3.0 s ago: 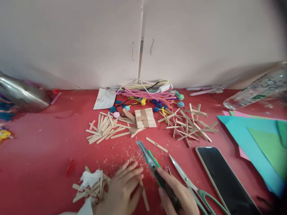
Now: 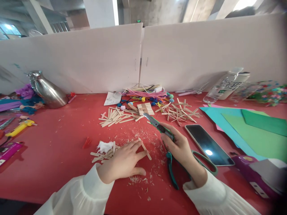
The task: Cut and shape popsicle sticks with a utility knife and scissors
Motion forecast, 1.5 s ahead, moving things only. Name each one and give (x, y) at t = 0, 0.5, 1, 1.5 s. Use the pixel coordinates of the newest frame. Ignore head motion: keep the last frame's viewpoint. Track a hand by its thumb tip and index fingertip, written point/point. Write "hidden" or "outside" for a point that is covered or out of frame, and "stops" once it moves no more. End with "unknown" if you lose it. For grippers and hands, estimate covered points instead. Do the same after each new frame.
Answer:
green and black utility knife: (161, 128) (160, 132) (163, 136) (172, 143)
wooden popsicle stick: (145, 149) (142, 145) (144, 149) (145, 150)
left hand: (146, 175)/(148, 153) (140, 170)/(144, 148) (140, 177)/(147, 153) (143, 181)/(150, 152)
right hand: (162, 134)/(160, 126) (162, 135)/(160, 129) (162, 135)/(160, 136) (163, 144)/(159, 140)

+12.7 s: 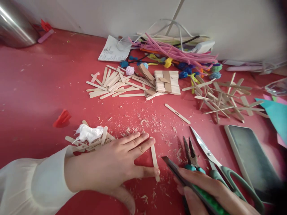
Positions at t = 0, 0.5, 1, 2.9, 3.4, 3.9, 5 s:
green and black utility knife: hidden hidden (204, 196) (195, 193) (195, 195) (194, 198) (197, 202)
left hand: outside/(162, 170) outside/(164, 171) (144, 189)/(146, 169) (146, 196)/(147, 168) (149, 201)/(145, 172) (150, 211)/(144, 171) (149, 210)/(153, 155)

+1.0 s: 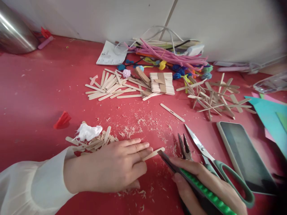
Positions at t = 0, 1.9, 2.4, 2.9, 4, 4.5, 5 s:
green and black utility knife: (196, 185) (188, 183) (187, 185) (187, 188) (189, 191) (201, 186) (195, 186)
left hand: (142, 183)/(144, 165) (144, 191)/(144, 165) (147, 196)/(143, 169) (148, 204)/(142, 168) (147, 203)/(150, 152) (148, 208)/(149, 161) (150, 211)/(149, 163)

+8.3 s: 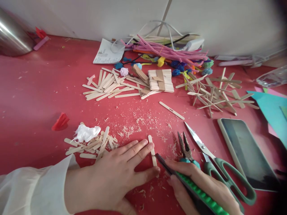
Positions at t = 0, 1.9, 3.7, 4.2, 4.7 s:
green and black utility knife: (191, 186) (203, 201) hidden hidden (202, 196)
left hand: outside/(156, 168) outside/(161, 176) stops
right hand: (175, 173)/(166, 166) (204, 206)/(184, 177) unknown

